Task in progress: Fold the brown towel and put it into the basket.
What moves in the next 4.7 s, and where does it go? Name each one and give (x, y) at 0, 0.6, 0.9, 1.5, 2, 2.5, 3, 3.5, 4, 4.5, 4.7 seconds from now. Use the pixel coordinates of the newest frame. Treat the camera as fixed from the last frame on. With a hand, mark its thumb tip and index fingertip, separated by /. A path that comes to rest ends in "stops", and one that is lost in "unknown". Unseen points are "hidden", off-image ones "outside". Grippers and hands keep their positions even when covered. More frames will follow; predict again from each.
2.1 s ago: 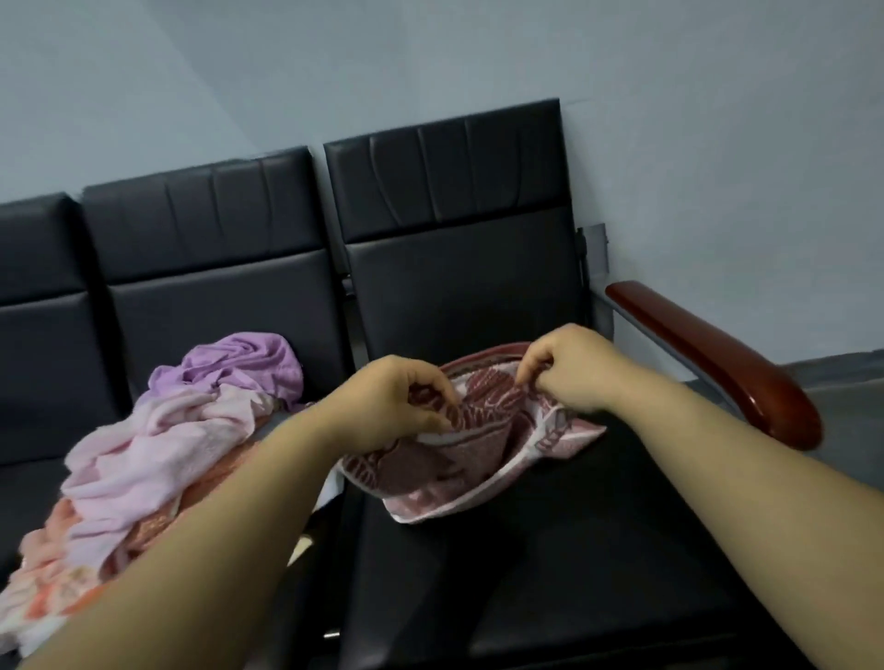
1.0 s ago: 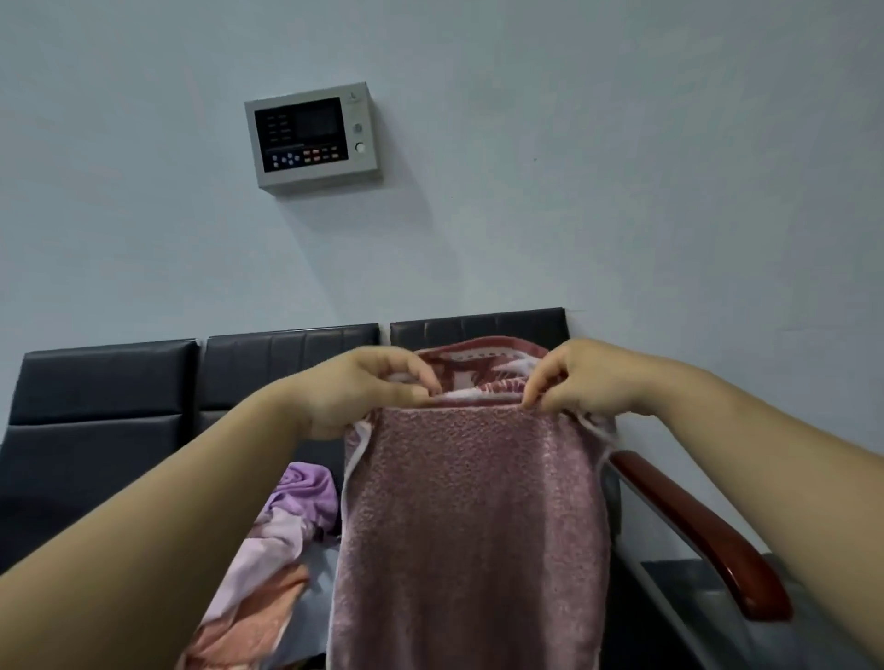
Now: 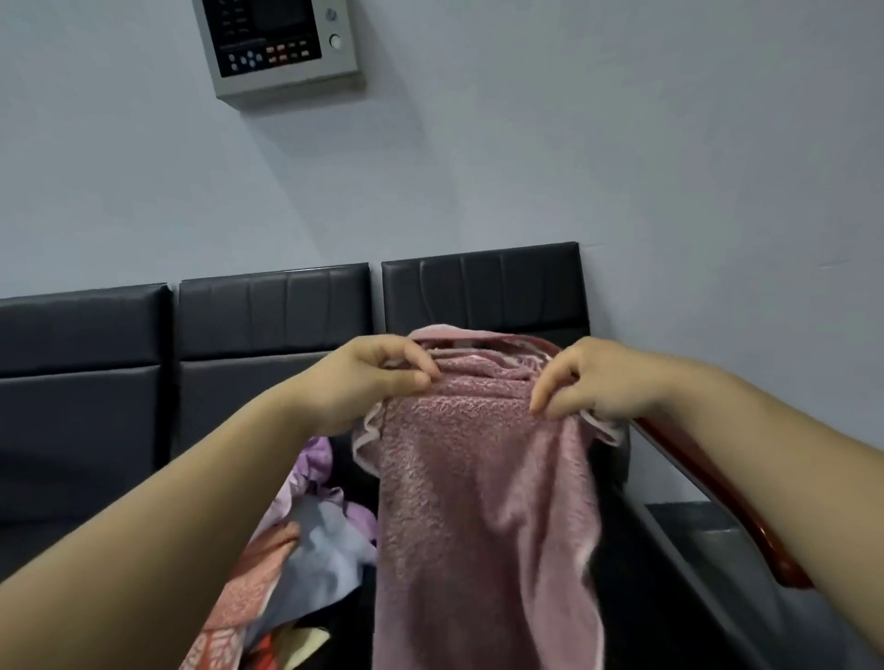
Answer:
brown leaf-patterned towel: (486, 518) (456, 454) (457, 374) (507, 587) outside outside outside outside outside outside outside
left hand: (431, 390)/(438, 382) (395, 357)/(421, 351) (392, 276)/(411, 268) (427, 613)/(446, 590) (451, 638)/(456, 625) (435, 660)/(444, 654) (438, 592)/(445, 589) (414, 560)/(416, 556) (405, 560)/(407, 560) (403, 565)/(395, 568) (391, 558)/(385, 557)
right hand: (546, 415)/(532, 413) (522, 352)/(499, 351) (525, 258)/(504, 257) (593, 590)/(573, 589) (567, 635)/(551, 627) (570, 657)/(557, 651) (567, 600)/(560, 594) (577, 578)/(574, 575) (584, 570)/(579, 569) (588, 575)/(577, 563) (581, 580)/(571, 561)

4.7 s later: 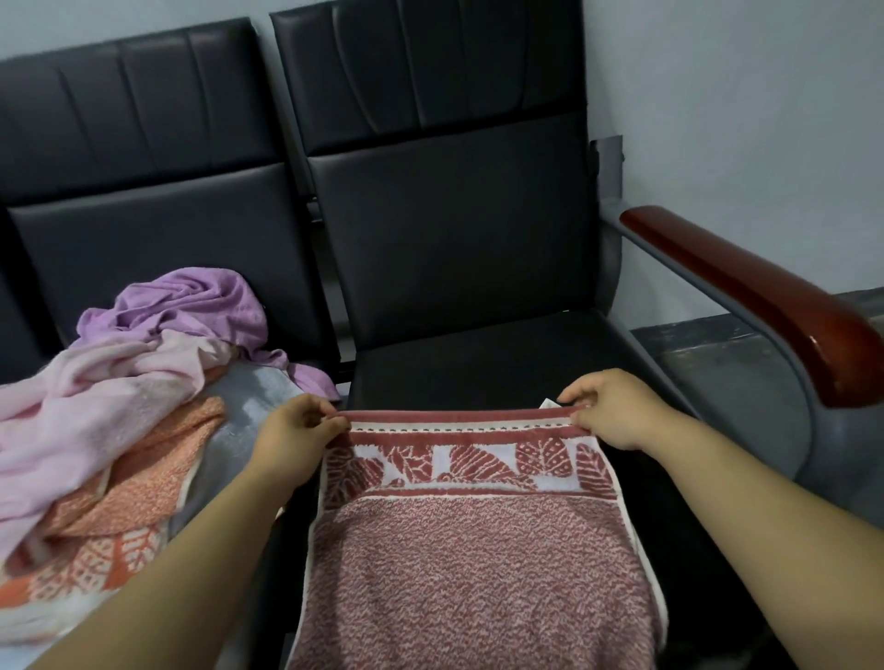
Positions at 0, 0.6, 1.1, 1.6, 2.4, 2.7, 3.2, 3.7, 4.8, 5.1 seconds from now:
brown leaf-patterned towel: (472, 543) (448, 358) (471, 440) (489, 491) (501, 520) (502, 516) (493, 515) (482, 494) (485, 438) (485, 438)
left hand: (344, 421)/(336, 422) (228, 241)/(240, 242) (306, 463)/(323, 460) (367, 469)/(376, 464) (457, 463)/(449, 429) (455, 460)/(444, 429) (395, 535)/(399, 508) (342, 455)/(348, 442) (469, 460)/(460, 430) (466, 560)/(491, 530)
right hand: (570, 419)/(558, 400) (585, 127)/(569, 117) (631, 410)/(613, 412) (592, 437)/(584, 436) (564, 418)/(559, 404) (584, 407)/(582, 400) (595, 524)/(574, 486) (579, 416)/(565, 396) (532, 510)/(523, 484) (539, 513)/(527, 491)

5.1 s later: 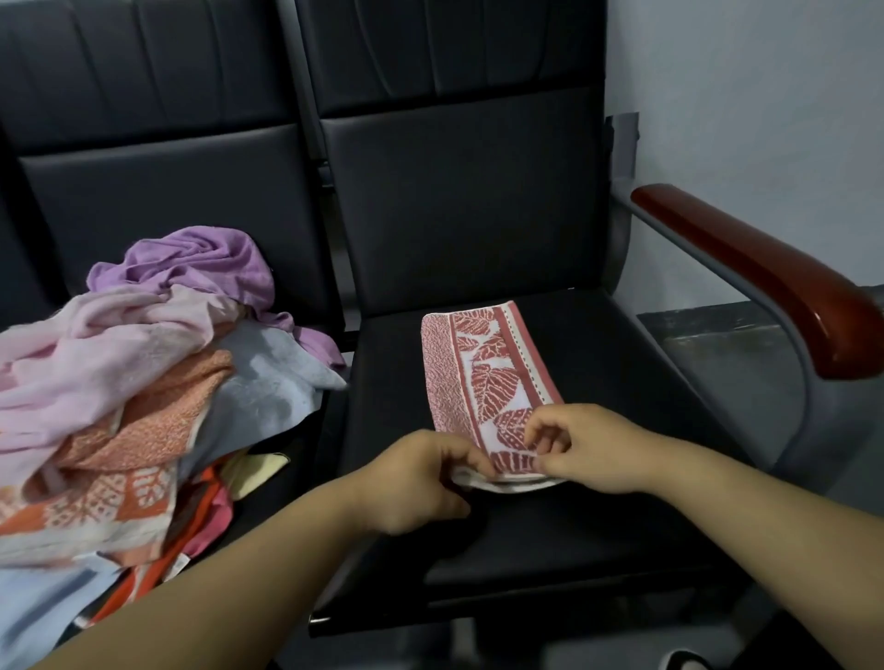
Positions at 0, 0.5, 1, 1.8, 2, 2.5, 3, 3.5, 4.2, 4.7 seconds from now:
brown leaf-patterned towel: (486, 398) (484, 377) (504, 486) (480, 452) (482, 453) (482, 441) (469, 418) (466, 415) (462, 412) (479, 409)
left hand: (463, 510)/(488, 483) (435, 414)/(436, 408) (428, 422)/(433, 419) (412, 392)/(415, 395) (410, 393)/(414, 385) (471, 434)/(467, 408) (460, 426)/(454, 399) (447, 481)/(446, 414) (406, 392)/(396, 371) (436, 412)/(461, 387)
right hand: (535, 472)/(525, 450) (543, 428)/(537, 407) (548, 411)/(537, 402) (501, 376)/(505, 377) (502, 372)/(505, 372) (522, 387)/(516, 377) (511, 385)/(503, 381) (508, 432)/(492, 408) (503, 390)/(499, 361) (515, 380)/(513, 362)

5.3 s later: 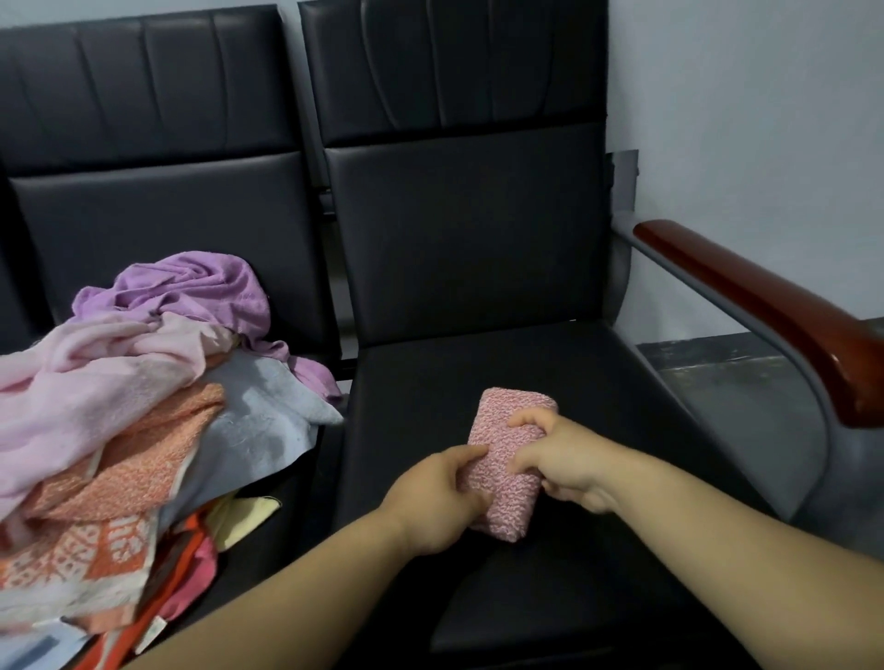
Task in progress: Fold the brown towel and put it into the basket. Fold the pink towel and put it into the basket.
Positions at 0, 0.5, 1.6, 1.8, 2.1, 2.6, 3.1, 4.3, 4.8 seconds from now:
brown leaf-patterned towel: (507, 460) outside outside outside outside hidden hidden hidden hidden
pink striped towel: (90, 387) (90, 387) (90, 387) (90, 387) (90, 387) (90, 387) (82, 377) (482, 503) (498, 459)
left hand: (491, 495)/(485, 442) (863, 542)/(858, 436) outside outside (739, 509)/(735, 472) (103, 433)/(67, 385) (72, 418)/(69, 392) (428, 504)/(423, 463) (441, 512)/(459, 487)
right hand: (508, 470)/(499, 425) (869, 455)/outside outside outside outside (270, 424)/(299, 368) (163, 355)/(177, 328) (492, 484)/(498, 456) (495, 513)/(490, 473)

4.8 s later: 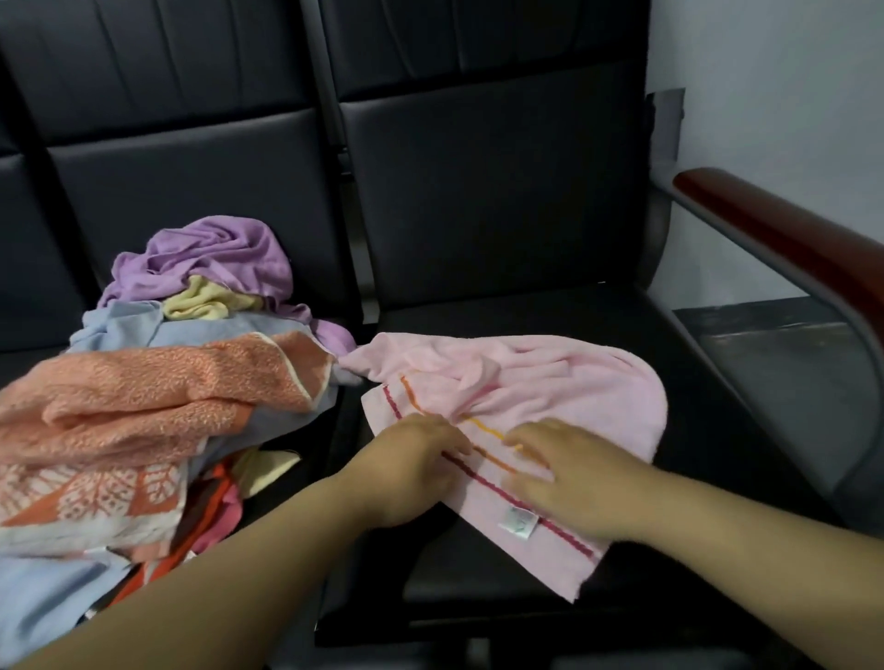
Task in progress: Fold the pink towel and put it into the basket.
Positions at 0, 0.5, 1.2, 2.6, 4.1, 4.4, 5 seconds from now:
pink striped towel: (511, 421) (512, 399) (468, 435) (500, 420) (495, 401) (503, 406) (596, 293)
left hand: (453, 471)/(471, 448) (456, 456)/(469, 454) (447, 377)/(454, 380) (444, 412)/(454, 409) (436, 432)/(454, 418) (415, 324)/(432, 328) outside
right hand: (504, 474)/(503, 435) (505, 483)/(492, 452) (515, 418)/(500, 387) (548, 362)/(532, 368) (573, 344)/(549, 346) (562, 413)/(534, 416) (793, 54)/outside

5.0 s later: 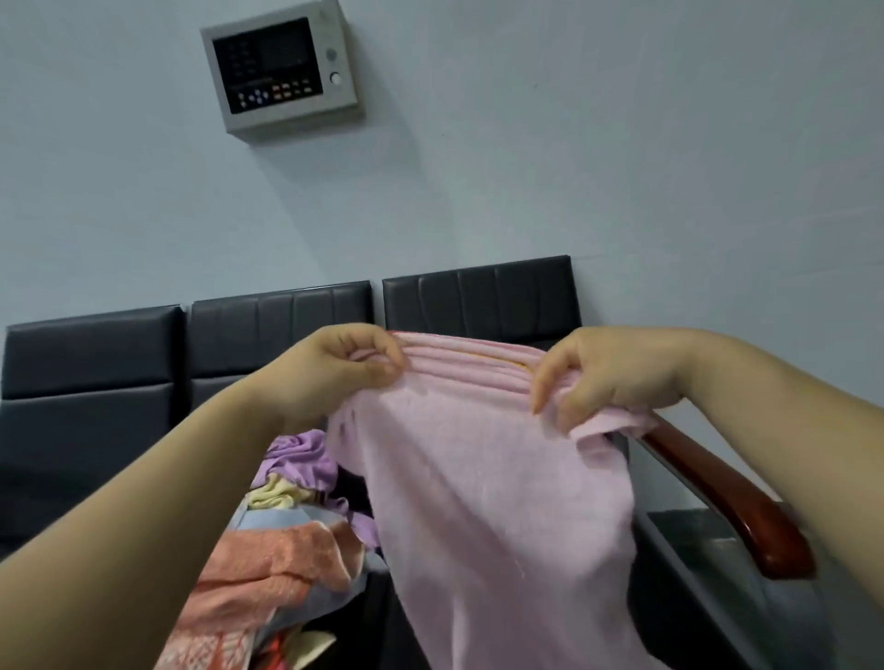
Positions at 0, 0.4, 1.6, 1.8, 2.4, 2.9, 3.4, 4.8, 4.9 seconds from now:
pink striped towel: (497, 504) (473, 549) (506, 669) outside outside outside outside outside outside
left hand: (397, 376)/(403, 375) (398, 467)/(420, 455) (427, 640)/(445, 626) (420, 637)/(432, 638) (399, 609)/(409, 601) (382, 595)/(388, 594) (385, 598)/(386, 596) (367, 570)/(371, 565) (360, 568)/(366, 561)
right hand: (557, 431)/(534, 417) (538, 446)/(515, 444) (579, 610)/(552, 603) (546, 622)/(523, 620) (545, 598)/(523, 563) (534, 598)/(529, 593) (566, 565)/(551, 554) (552, 544)/(544, 534) (553, 533)/(546, 523)

